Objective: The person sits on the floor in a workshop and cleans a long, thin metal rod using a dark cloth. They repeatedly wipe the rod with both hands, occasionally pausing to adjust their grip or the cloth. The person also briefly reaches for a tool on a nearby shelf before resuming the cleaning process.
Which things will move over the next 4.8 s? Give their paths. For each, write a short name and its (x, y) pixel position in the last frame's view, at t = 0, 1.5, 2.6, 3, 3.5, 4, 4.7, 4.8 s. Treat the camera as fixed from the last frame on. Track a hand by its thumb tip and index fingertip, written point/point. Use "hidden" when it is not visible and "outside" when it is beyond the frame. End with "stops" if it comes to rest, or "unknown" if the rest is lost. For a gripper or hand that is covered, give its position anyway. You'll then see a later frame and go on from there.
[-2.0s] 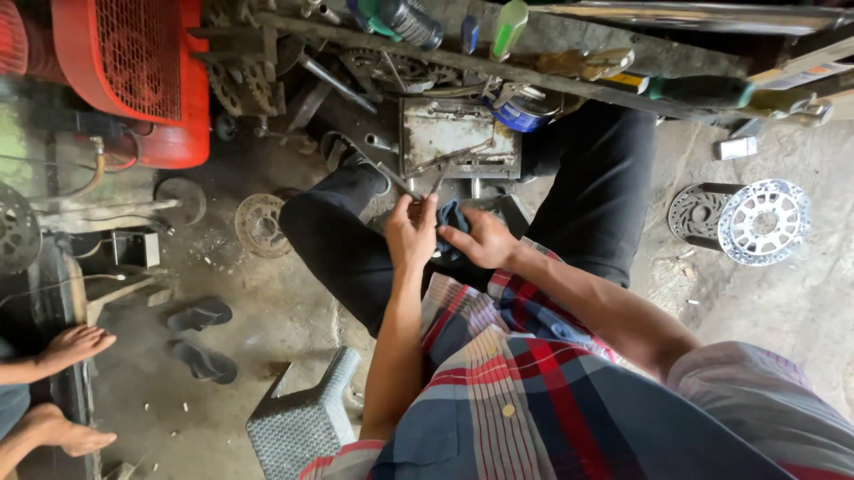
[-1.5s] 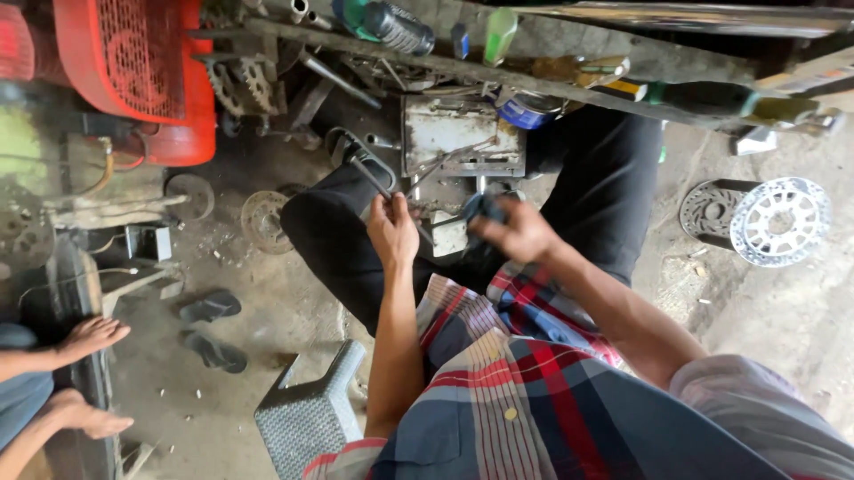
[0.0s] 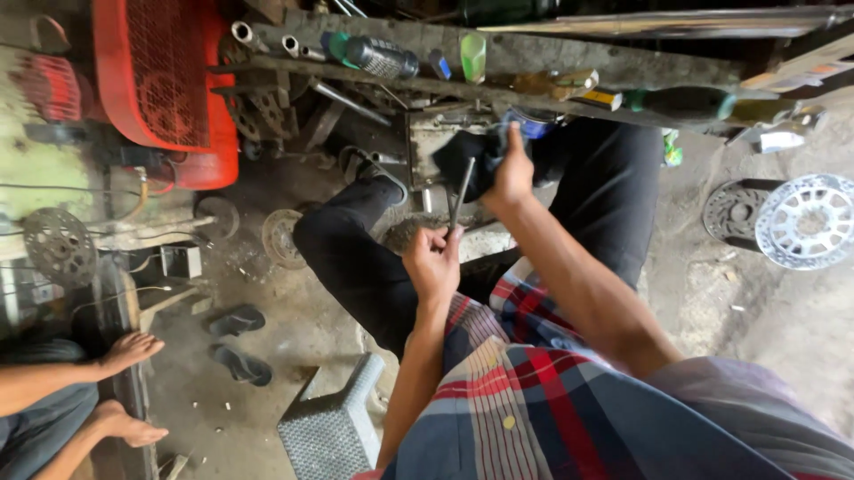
metal T-handle wrench: (454, 220) (446, 221) (413, 221) (417, 236) (439, 252) (441, 265) (391, 251) (392, 263)
dark blue cloth: (470, 163) (475, 179) (438, 226) (428, 228) (442, 220) (476, 186) (464, 211) (465, 211)
left hand: (460, 230)/(441, 244) (447, 233)/(432, 233) (412, 211)/(408, 212) (401, 231)/(409, 229) (412, 261)/(426, 270) (347, 295)/(372, 301) (294, 294)/(311, 243) (303, 303)/(326, 283)
right hand: (509, 120)/(485, 130) (504, 141)/(478, 153) (425, 241)/(412, 247) (418, 244)/(413, 248) (442, 202)/(432, 206) (495, 160)/(468, 165) (450, 215)/(447, 218) (453, 217)/(448, 217)

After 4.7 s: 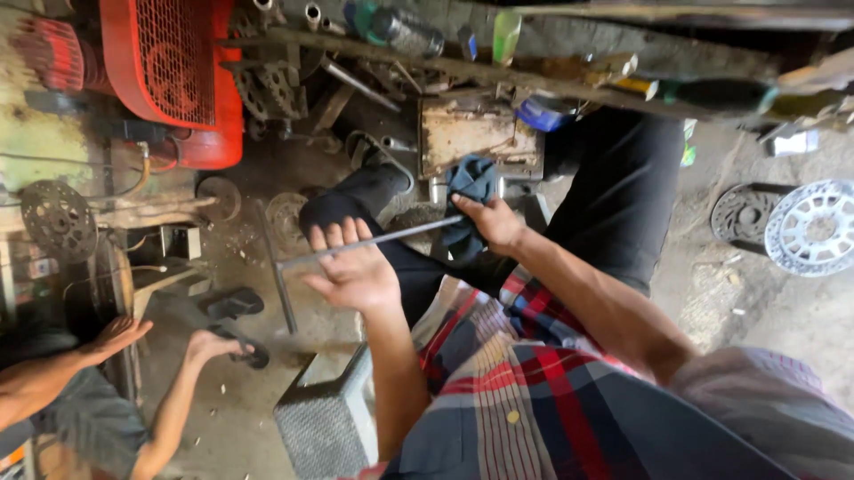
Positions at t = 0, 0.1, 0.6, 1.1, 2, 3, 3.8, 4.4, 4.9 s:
metal T-handle wrench: (394, 236) (395, 248) (411, 246) (423, 240) (415, 235) (397, 239) (420, 198) (417, 235) (409, 190)
dark blue cloth: (470, 197) (470, 197) (454, 207) (459, 197) (475, 181) (432, 245) (463, 243) (449, 248) (418, 234)
left hand: (295, 276)/(312, 225) (303, 285)/(328, 266) (342, 279)/(369, 265) (367, 282)/(393, 267) (353, 278)/(377, 260) (337, 255)/(375, 244) (369, 200)/(375, 171) (411, 258)/(437, 191) (408, 186)/(389, 169)
right hand: (455, 201)/(451, 204) (458, 203)/(452, 203) (440, 229)/(448, 216) (443, 215)/(445, 208) (462, 186)/(458, 189) (423, 255)/(438, 232) (443, 249)/(442, 244) (416, 230)/(408, 221) (405, 244)/(398, 221)

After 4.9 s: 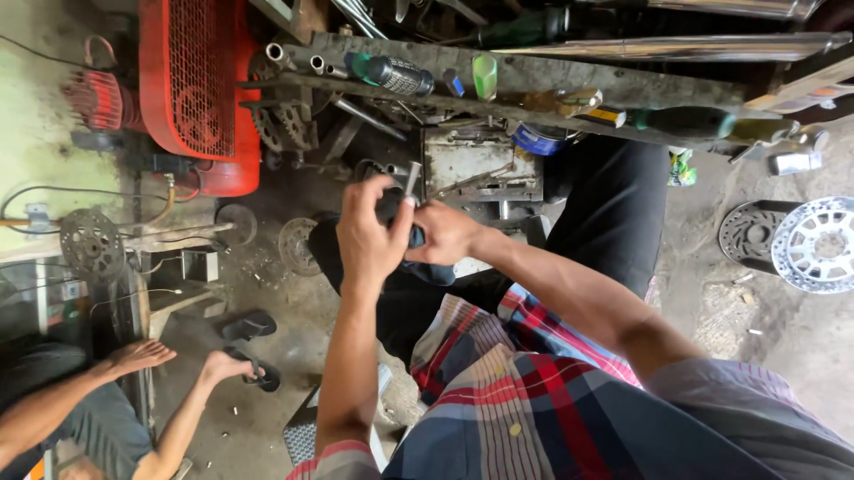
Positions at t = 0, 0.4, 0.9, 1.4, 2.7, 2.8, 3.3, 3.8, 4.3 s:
metal T-handle wrench: (407, 203) (413, 234) (400, 233) (403, 222) (437, 235) (441, 232) (444, 208) (462, 216) (466, 223)
dark blue cloth: (416, 244) (429, 247) (459, 240) (454, 243) (491, 229) (491, 235) (486, 246) (463, 234) (473, 240)
left hand: (405, 199)/(387, 183) (421, 239)/(405, 221) (343, 233)/(306, 218) (273, 264)/(309, 210) (395, 251)/(429, 237) (405, 245)/(439, 237) (441, 211)/(454, 208) (466, 226)/(481, 230) (465, 223)/(474, 230)
right hand: (404, 254)/(397, 233) (423, 254)/(421, 241) (450, 249)/(452, 237) (447, 255)/(447, 244) (472, 225)/(491, 212) (487, 214)/(505, 211) (477, 253)/(479, 232) (453, 221)/(458, 210) (473, 219)/(469, 216)

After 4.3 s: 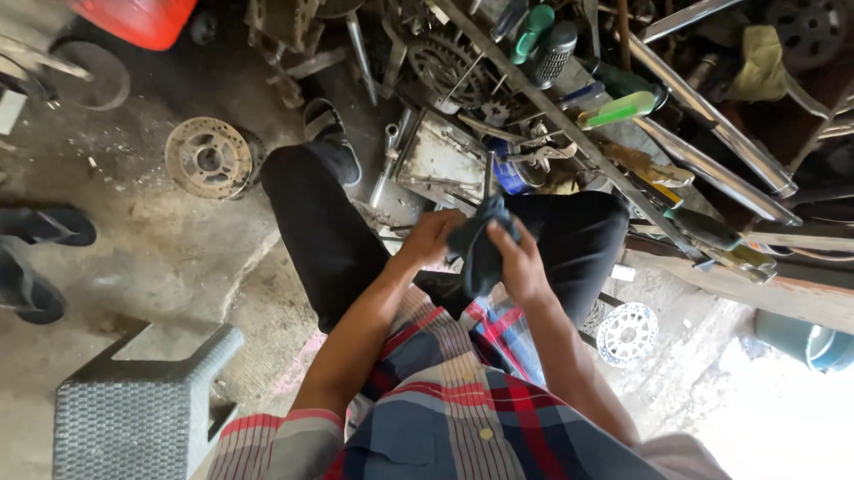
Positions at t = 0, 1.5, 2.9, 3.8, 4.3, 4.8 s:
metal T-handle wrench: (470, 224) (507, 248) (487, 220) (447, 175) (441, 178) (447, 210)
dark blue cloth: (482, 244) (520, 212) (513, 251) (512, 246) (517, 210) (499, 184)
left hand: (459, 223)/(459, 232) (493, 240)/(491, 247) (478, 221)/(471, 223) (445, 180)/(433, 194) (435, 186)/(435, 192) (439, 202)/(436, 217)
right hand: (497, 226)/(488, 221) (553, 167)/(527, 175) (542, 207)/(510, 217) (506, 236)/(516, 228) (525, 196)/(544, 186) (498, 186)/(512, 167)

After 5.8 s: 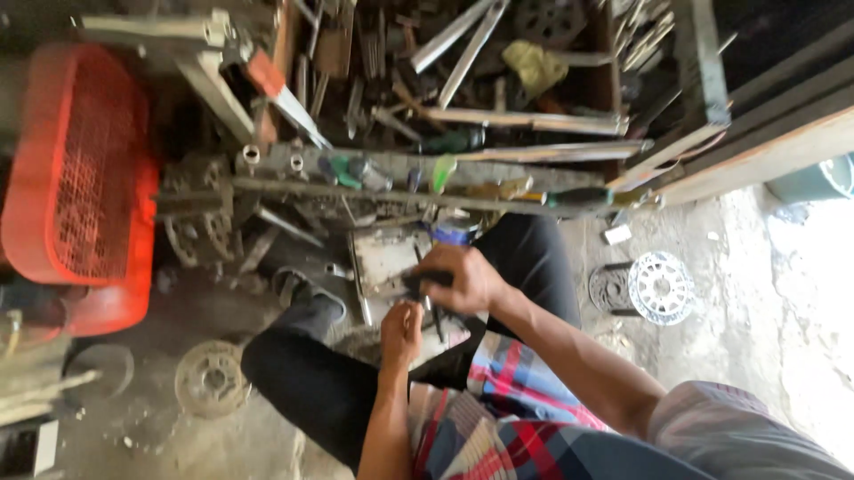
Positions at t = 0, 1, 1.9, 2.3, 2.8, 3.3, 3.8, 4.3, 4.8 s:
metal T-handle wrench: (424, 299) (420, 302) (412, 293) (402, 300) (411, 292) (391, 290) (426, 297) (441, 304) (438, 314)
dark blue cloth: (432, 284) (447, 322) (440, 291) (430, 304) (450, 301) (439, 292) (433, 270) (436, 275) (448, 255)
left hand: (417, 305)/(419, 308) (422, 312)/(419, 305) (416, 308)/(417, 301) (401, 306)/(400, 299) (404, 306)/(406, 299) (390, 303)/(389, 296) (419, 307)/(421, 304) (430, 311)/(431, 306) (433, 324)/(434, 319)
right hand: (428, 286)/(418, 268) (445, 331)/(426, 314) (438, 275)/(435, 276) (431, 318)/(437, 283) (448, 277)/(438, 308) (434, 287)/(432, 290) (434, 252)/(425, 259) (428, 255)/(424, 259) (452, 228)/(441, 242)

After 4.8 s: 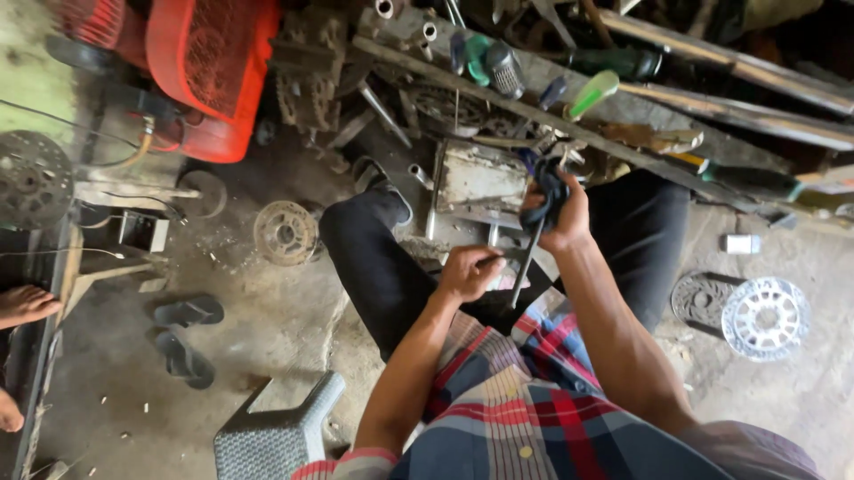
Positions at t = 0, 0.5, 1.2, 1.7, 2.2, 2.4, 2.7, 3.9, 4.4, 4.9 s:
metal T-handle wrench: (510, 253) (474, 265) (490, 269) (494, 217) (480, 219) (466, 213) (459, 209) (464, 209) (468, 206) (462, 216)
dark blue cloth: (544, 196) (533, 210) (551, 201) (546, 234) (546, 223) (555, 227) (549, 223) (531, 225) stops
left hand: (502, 262)/(503, 256) (467, 264)/(470, 256) (480, 277)/(485, 271) (487, 230)/(490, 224) (477, 230)/(477, 224) (468, 227)/(470, 219) (456, 223)/(456, 210) (460, 222)/(462, 211) (461, 218)/(463, 209) (460, 226)/(464, 220)
right hand: (561, 167)/(543, 180) (558, 186)/(533, 189) (534, 207)/(540, 191) (531, 253)/(548, 218) (548, 219)/(541, 216) (564, 215)/(539, 219) (554, 248)/(554, 207) (530, 242)/(534, 206) (521, 246)/(539, 202) (531, 227)/(540, 198)

